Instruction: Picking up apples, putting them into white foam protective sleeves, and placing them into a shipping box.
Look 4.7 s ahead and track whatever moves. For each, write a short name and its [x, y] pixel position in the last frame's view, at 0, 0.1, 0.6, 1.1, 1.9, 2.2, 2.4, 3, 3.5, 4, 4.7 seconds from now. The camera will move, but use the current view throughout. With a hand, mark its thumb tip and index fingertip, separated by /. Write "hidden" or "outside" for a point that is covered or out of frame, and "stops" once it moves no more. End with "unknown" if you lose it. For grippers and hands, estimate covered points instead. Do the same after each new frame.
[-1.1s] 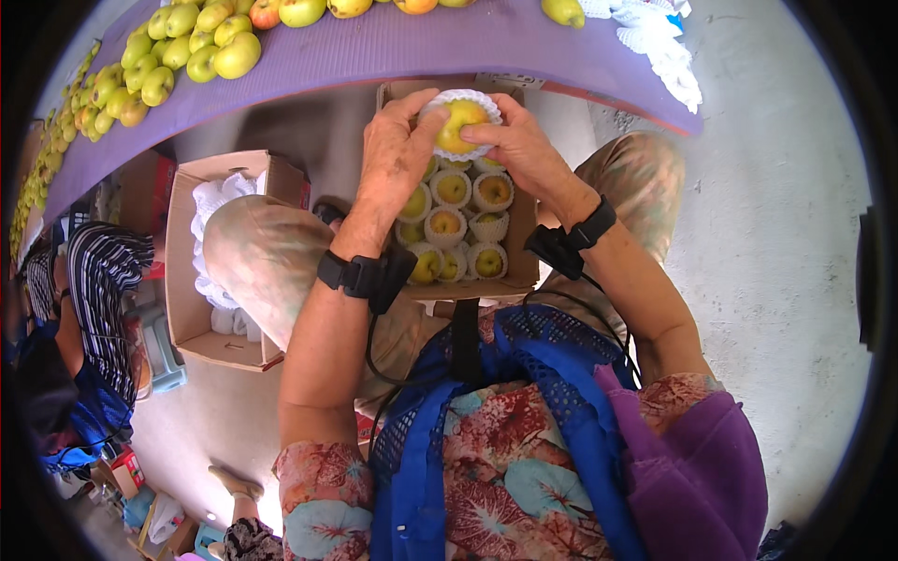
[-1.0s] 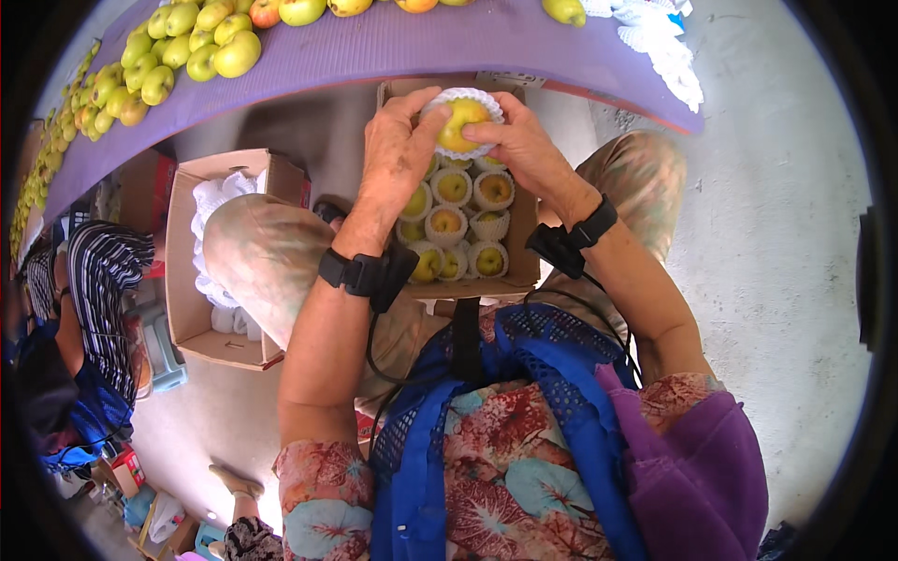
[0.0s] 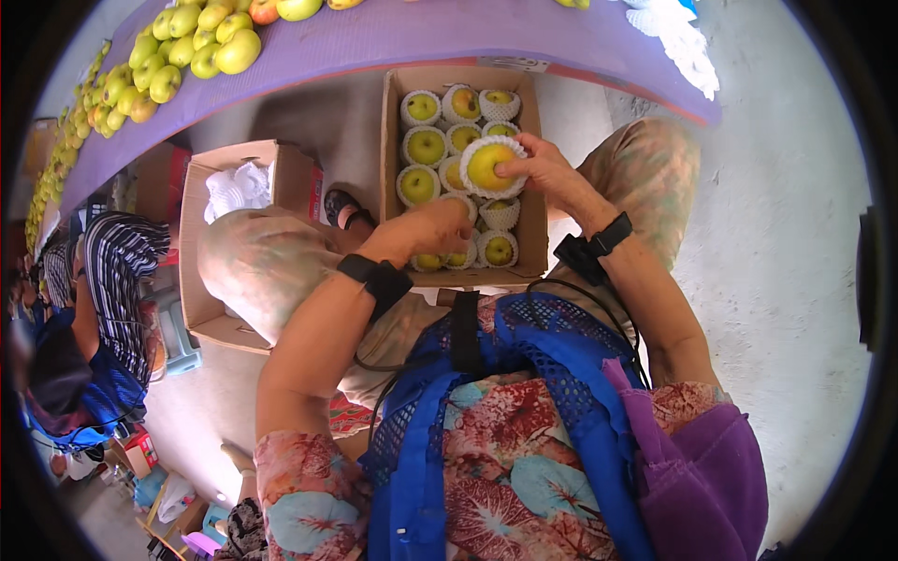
yellow apple in white foam sleeve: [492, 167] [490, 179] [487, 179] [485, 179] [487, 200] [485, 232] [469, 249] [457, 255] stops
left hand: [461, 244]/[464, 233] [445, 257]/[453, 238] [436, 268]/[442, 262] [426, 257]/[429, 250] [416, 262]/[433, 249] [420, 256]/[426, 251] [421, 259]/[428, 248] [418, 258]/[430, 245] [417, 257]/[433, 241] [415, 221]/[420, 208] [426, 178]/[425, 151]
right hand: [500, 164]/[497, 145] [495, 176]/[491, 157] [493, 176]/[490, 162] [490, 177]/[488, 161] [488, 197]/[488, 176] [487, 236]/[484, 210] [470, 250]/[473, 237] [458, 258]/[466, 245] [461, 258]/[463, 245] [460, 256]/[466, 244] [462, 255]/[472, 247]

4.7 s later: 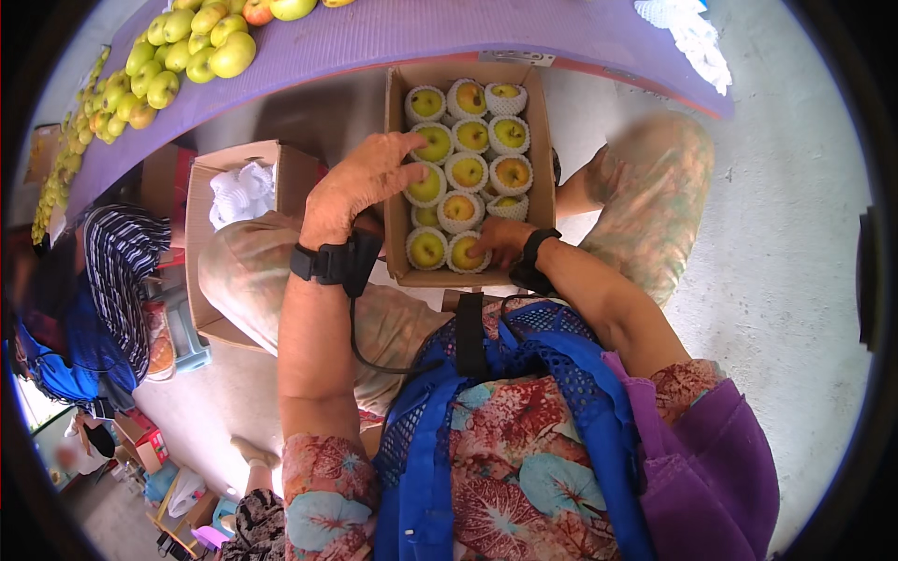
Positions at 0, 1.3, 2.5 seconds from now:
yellow apple in white foam sleeve: [467, 252] [482, 239] [482, 239]
left hand: [426, 173]/[425, 145] [457, 148]/[457, 118] [403, 22]/[407, 16]
right hand: [471, 255]/[482, 247] [494, 42]/[487, 29] outside

